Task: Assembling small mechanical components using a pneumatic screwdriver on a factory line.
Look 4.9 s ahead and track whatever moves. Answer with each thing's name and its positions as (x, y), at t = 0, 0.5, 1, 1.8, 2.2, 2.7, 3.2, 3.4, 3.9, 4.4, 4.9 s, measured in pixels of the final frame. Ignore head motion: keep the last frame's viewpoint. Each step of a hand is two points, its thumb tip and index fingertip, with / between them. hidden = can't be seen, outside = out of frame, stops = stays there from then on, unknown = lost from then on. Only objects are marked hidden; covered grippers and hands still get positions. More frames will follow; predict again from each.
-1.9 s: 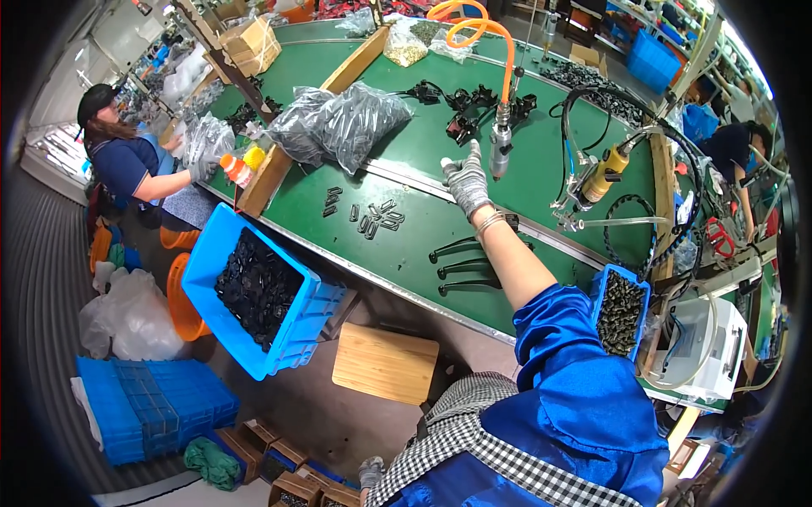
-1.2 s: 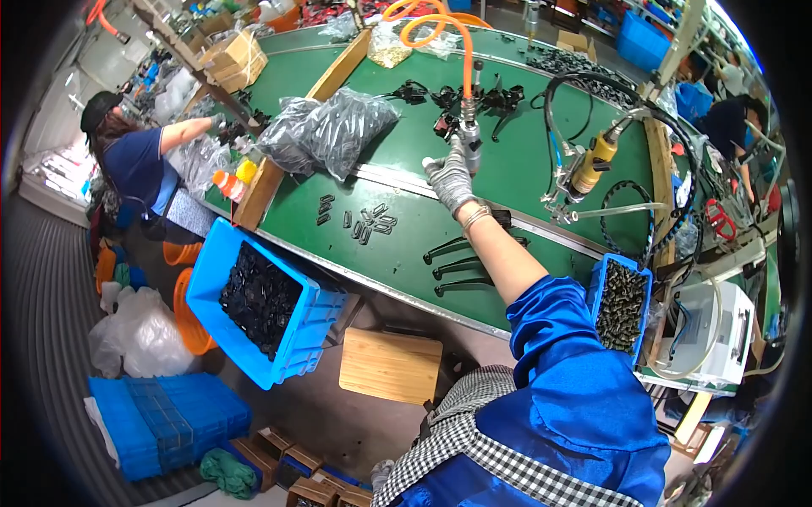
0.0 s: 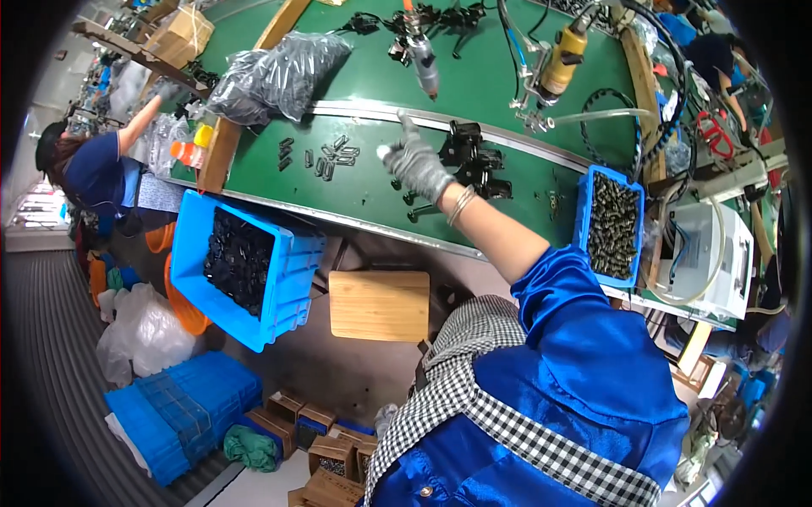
white woven sack: (124, 440) (124, 440) (124, 440) (124, 440) (124, 440) (124, 440) (124, 440) (131, 424) (153, 428) (140, 430) (142, 435)
left hand: (380, 407)/(382, 404) (381, 416)/(383, 411) (388, 396)/(389, 395) (392, 414)/(394, 412) (332, 434)/(337, 433) (190, 435)/(186, 433) (111, 412)/(105, 409) (107, 404)/(101, 402) (142, 448)/(140, 447) (128, 440)/(128, 441) (129, 441)/(131, 444)
right hand: (384, 148)/(405, 111) (453, 237)/(472, 199) (462, 236)/(473, 212) (384, 280)/(399, 295) (257, 357)/(267, 359) (169, 332)/(174, 332) (115, 388)/(116, 384) (101, 390)/(101, 387) (122, 410)/(123, 408) (169, 426)/(171, 426) (165, 425)/(168, 425)

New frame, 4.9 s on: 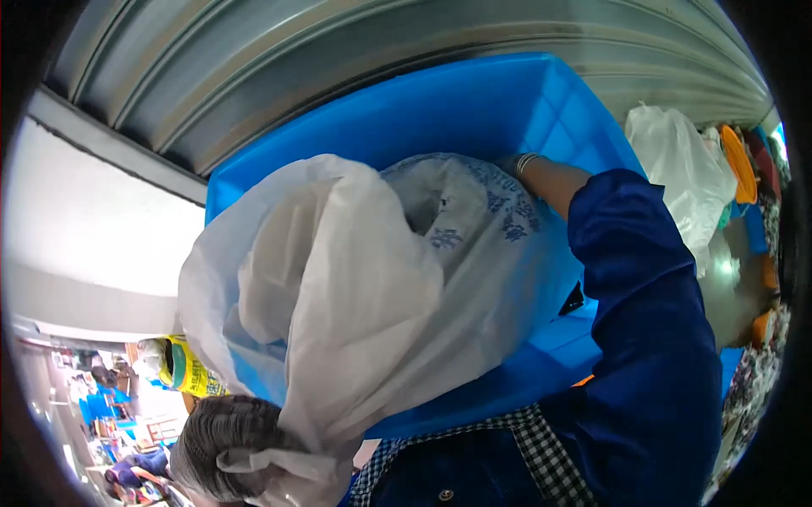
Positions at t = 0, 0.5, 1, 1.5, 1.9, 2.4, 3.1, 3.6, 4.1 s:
white woven sack: (368, 292) (366, 284) (367, 291) (520, 275) stops
handful of small black and silver covers: hidden hidden (473, 131) (549, 110) (551, 126) (599, 141) (703, 269) (700, 249) (704, 251)
left hand: (274, 420)/(274, 383) (274, 411)/(270, 370) (303, 387)/(313, 290) (538, 107)/(506, 81) (535, 90)/(524, 84) (617, 95)/(588, 85) (493, 186)/(487, 179) (493, 197)/(486, 194) (497, 189)/(496, 192)
right hand: (457, 166)/(460, 160) (463, 148)/(464, 140) (489, 149)/(489, 139) (542, 106)/(534, 99) (570, 104)/(546, 113) (619, 92)/(579, 100) (713, 238)/(690, 212) (721, 244)/(701, 214) (724, 247)/(705, 215)

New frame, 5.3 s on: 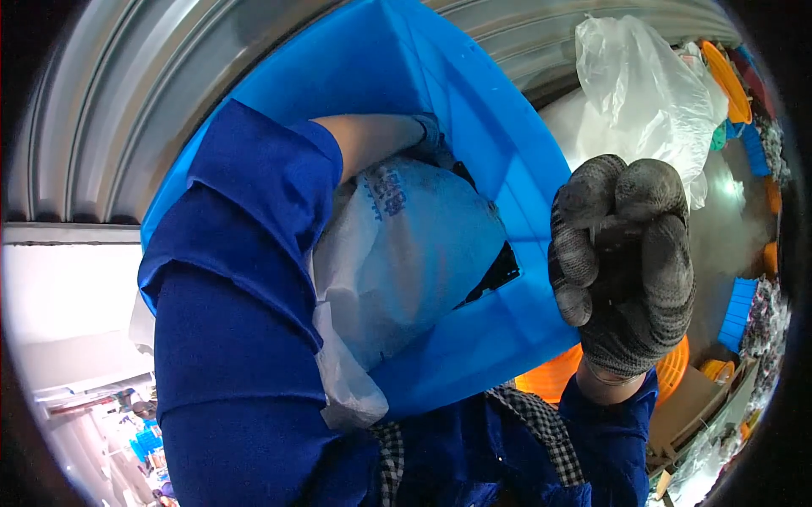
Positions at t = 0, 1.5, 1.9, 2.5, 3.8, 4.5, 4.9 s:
handful of small black and silver covers: (618, 243) hidden hidden (238, 484) outside stops
black reservoir cover with silver plate: hidden (101, 429) (246, 488) outside hidden hidden outside
left hand: (380, 162)/(386, 156) (112, 432)/(109, 423) (245, 493)/(249, 486) outside outside outside outside

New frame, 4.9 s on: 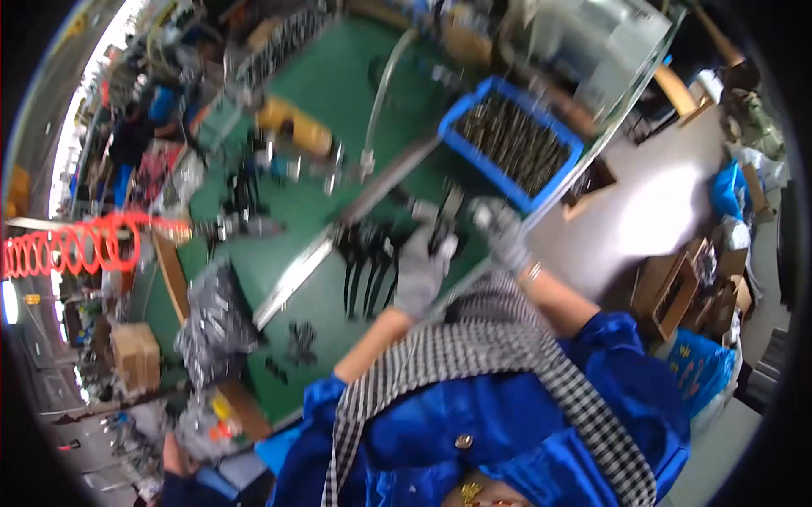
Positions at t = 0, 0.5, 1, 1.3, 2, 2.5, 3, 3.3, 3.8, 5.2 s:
yellow auto-feed pneumatic screwdriver: (299, 134) (299, 134) (299, 134) (299, 134) (299, 134) (299, 134) (299, 134) (299, 134) (299, 134) (351, 212)
black reservoir cover with silver plate: (440, 236) (415, 279) (401, 325) (403, 333) (398, 241) (399, 257) (397, 262) (398, 260) (401, 257) (413, 256)
black brake lever assembly: (396, 260) (396, 260) (396, 260) (396, 260) (400, 255) (396, 272) (393, 277) (394, 275) (397, 271) (404, 271)
left hand: (449, 247)/(442, 239) (426, 289)/(412, 265) (405, 333)/(391, 313) (408, 337)/(394, 319) (405, 273)/(383, 257) (410, 286)/(383, 268) (413, 264)/(388, 250) (413, 264)/(392, 250) (416, 262)/(392, 248) (423, 265)/(405, 248)
right hand: (477, 226)/(476, 209) (425, 262)/(422, 258) (411, 319)/(406, 310) (412, 327)/(407, 309) (396, 231)/(397, 222) (399, 247)/(399, 233) (403, 255)/(400, 243) (404, 253)/(403, 243) (407, 254)/(402, 246) (286, 166)/(299, 161)

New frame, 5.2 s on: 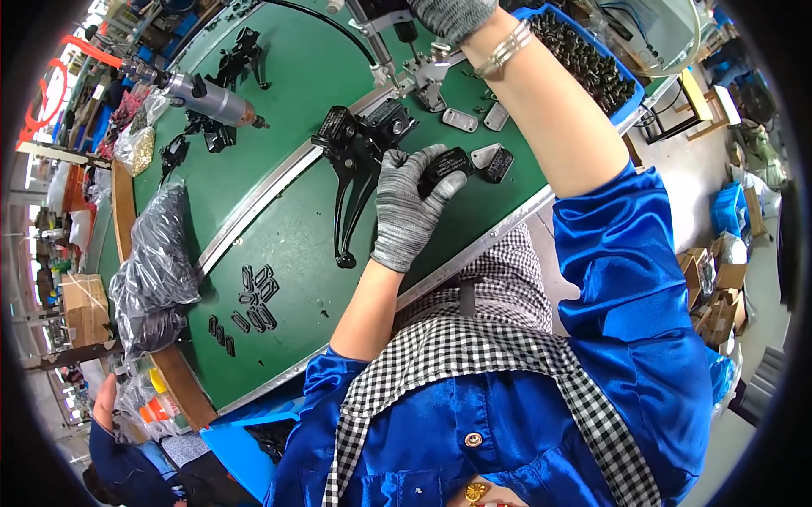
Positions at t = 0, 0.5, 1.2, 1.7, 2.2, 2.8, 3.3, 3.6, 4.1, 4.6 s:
yellow auto-feed pneumatic screwdriver: (396, 19) (423, 42) (425, 53) (430, 66) (415, 57) (383, 105) (384, 125) (390, 82) (374, 7) (334, 47)
black reservoir cover with silver plate: (445, 165) (442, 166) (440, 167) (439, 165) (437, 170) (436, 170) (438, 170) (440, 157) (455, 136) (455, 136)
black brake lever assembly: (431, 184) (426, 184) (424, 184) (424, 182) (425, 182) (426, 179) (428, 180) (433, 168) (451, 167) (451, 167)
black brake lever assembly: (383, 132) (383, 132) (383, 132) (383, 132) (383, 132) (383, 132) (383, 132) (383, 132) (383, 155) (387, 172)
left hand: (460, 179)/(435, 153) (456, 179)/(430, 154) (453, 177)/(429, 150) (452, 177)/(431, 152) (456, 179)/(428, 150) (459, 179)/(428, 149) (459, 177)/(431, 148) (467, 167)/(433, 134) (378, 221)/(356, 204) (412, 167)/(376, 150)
right hand: outside outside outside outside outside (345, 17)/(351, 2) (362, 27)/(365, 13) outside outside outside

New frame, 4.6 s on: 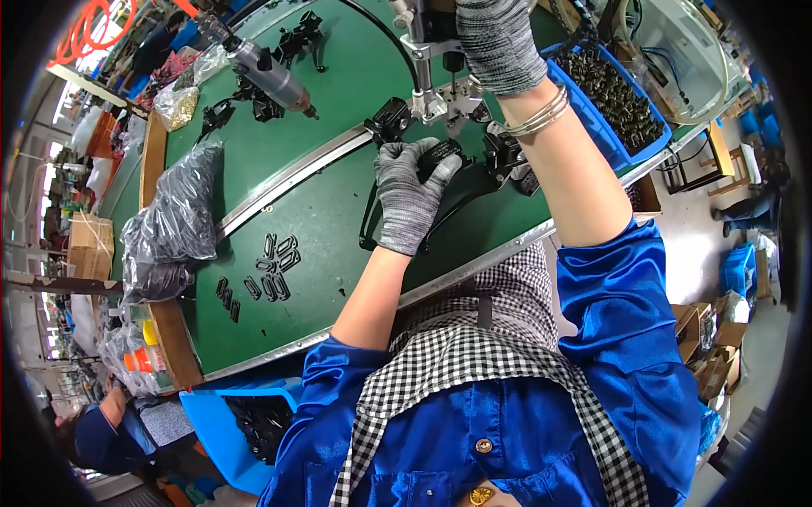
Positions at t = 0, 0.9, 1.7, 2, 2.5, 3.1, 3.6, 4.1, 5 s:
yellow auto-feed pneumatic screwdriver: (443, 28) (433, 42) (413, 55) (407, 64) (405, 75) outside (388, 24) stops
black brake lever assembly: (433, 165) (437, 160) (435, 162) (437, 164) (437, 161) (455, 155) stops
black brake lever assembly: (388, 129) (388, 129) (388, 129) (388, 129) (388, 129) (390, 124) (408, 153) stops
left hand: (458, 164)/(427, 143) (461, 164)/(434, 145) (460, 170)/(433, 146) (460, 172)/(435, 149) (462, 169)/(430, 142) (405, 118)/(379, 110) (430, 152)/(402, 134) (431, 152)/(406, 137) (437, 155)/(411, 136)
right hand: outside outside outside outside/(378, 3) (376, 9)/(375, 6) outside outside unknown

